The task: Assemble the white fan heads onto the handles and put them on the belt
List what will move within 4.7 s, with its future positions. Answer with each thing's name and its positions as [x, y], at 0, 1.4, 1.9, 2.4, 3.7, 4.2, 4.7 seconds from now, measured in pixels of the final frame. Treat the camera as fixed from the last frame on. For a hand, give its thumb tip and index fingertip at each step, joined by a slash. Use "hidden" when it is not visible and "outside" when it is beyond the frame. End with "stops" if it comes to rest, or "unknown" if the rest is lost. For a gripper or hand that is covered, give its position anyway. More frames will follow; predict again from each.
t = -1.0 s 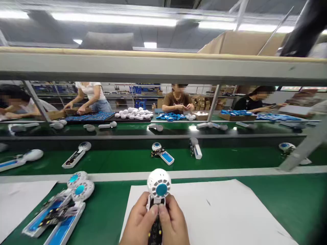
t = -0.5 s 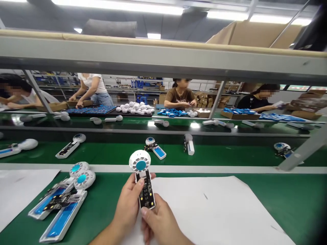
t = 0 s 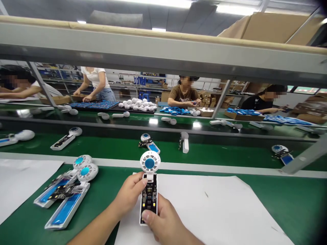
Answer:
white handheld fan with blue center: [150, 187] [75, 132] stops
white handheld fan with blue center: [150, 144] hidden [123, 143] [160, 174] [150, 185] [151, 185] [153, 188]

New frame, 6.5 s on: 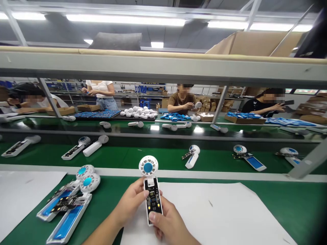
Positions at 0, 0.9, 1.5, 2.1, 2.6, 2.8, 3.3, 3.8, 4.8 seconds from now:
white handheld fan with blue center: [151, 190] [154, 174] [86, 144] stops
white handheld fan with blue center: [192, 157] [192, 157] [192, 157] [169, 158] [153, 212] [148, 209] [144, 201] [151, 199] [157, 195]
left hand: [151, 190]/[155, 185] [147, 175]/[149, 171] [165, 149]/[162, 144] [159, 165]/[158, 160] [150, 186]/[157, 189] [151, 189]/[157, 195] [151, 194]/[155, 184] [152, 215]/[155, 189] [152, 210]/[154, 187]
right hand: [150, 212]/[146, 204] [156, 197]/[153, 196] [157, 207]/[152, 206] [169, 187]/[166, 177] [164, 197]/[156, 203] [160, 205]/[157, 214] [157, 209]/[154, 195] [158, 207]/[155, 206] [158, 205]/[156, 205]

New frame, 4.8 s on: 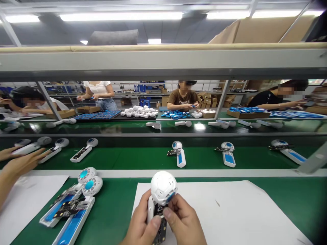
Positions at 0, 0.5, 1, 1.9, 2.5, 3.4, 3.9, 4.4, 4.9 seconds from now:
white handheld fan with blue center: [161, 204] [159, 204] [162, 204] [150, 202] [152, 199] [147, 147] stops
white handheld fan with blue center: [179, 154] [179, 154] [179, 154] [179, 154] [179, 154] [127, 154] [151, 163] [160, 203] [160, 200]
left hand: [156, 215]/[158, 190] [159, 216]/[160, 192] [157, 210]/[162, 191] [151, 191]/[159, 189] [156, 187]/[158, 188] [130, 153]/[127, 152] [152, 174]/[148, 172] [158, 188]/[164, 195] [159, 193]/[164, 191]
right hand: [163, 208]/[161, 208] [164, 206]/[166, 212] [163, 206]/[162, 201] [148, 227]/[148, 231] [151, 221]/[146, 214] unknown

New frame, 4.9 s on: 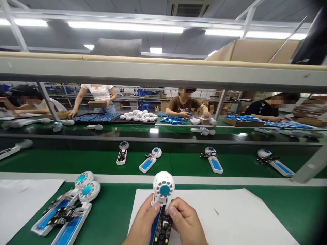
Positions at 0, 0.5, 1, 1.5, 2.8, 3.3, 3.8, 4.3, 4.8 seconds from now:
white handheld fan with blue center: [161, 206] [156, 202] [158, 203] [163, 208] [158, 204] [153, 205] [154, 202] [136, 157] [127, 158]
white handheld fan with blue center: [214, 160] [214, 160] [214, 160] [214, 160] [214, 160] [214, 160] [214, 160] [214, 160] [156, 161]
left hand: [159, 199]/[163, 197] [154, 199]/[158, 197] [157, 202]/[161, 201] [163, 227]/[160, 196] [153, 196]/[159, 191] [154, 194]/[157, 192] [149, 190]/[155, 190] [132, 150]/[129, 148] [143, 157]/[140, 155]
right hand: [168, 207]/[167, 216] [165, 213]/[159, 218] [162, 220]/[154, 206] [170, 211]/[168, 204] [149, 234]/[146, 229] [151, 230]/[150, 234] [156, 217]/[155, 227] [146, 219]/[145, 222] unknown

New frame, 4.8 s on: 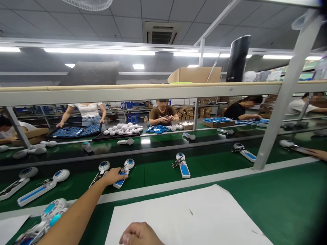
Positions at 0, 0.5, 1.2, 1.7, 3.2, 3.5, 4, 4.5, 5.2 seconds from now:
white handheld fan with blue center: [123, 174] [136, 197] [124, 213] [120, 214] [124, 219] [124, 222] [127, 223] [118, 212] [120, 212]
left hand: [125, 172]/[123, 170] [134, 197]/[131, 195] [130, 206]/[136, 215] [128, 213]/[132, 206] [128, 231]/[135, 211] [127, 231]/[134, 209] [129, 230]/[136, 211] [126, 209]/[132, 205] [126, 212]/[128, 213]

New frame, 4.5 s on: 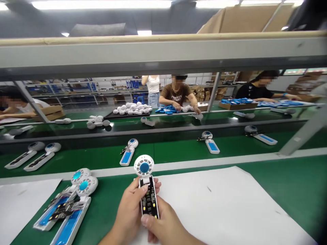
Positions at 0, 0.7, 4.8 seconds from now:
white handheld fan with blue center: [148, 190] [150, 189] [75, 155]
white handheld fan with blue center: [129, 152] [129, 152] [141, 198]
left hand: [149, 184]/[153, 179] [149, 186]/[150, 186] [152, 210]/[152, 189]
right hand: [145, 214]/[145, 201] [153, 205]/[147, 202] unknown

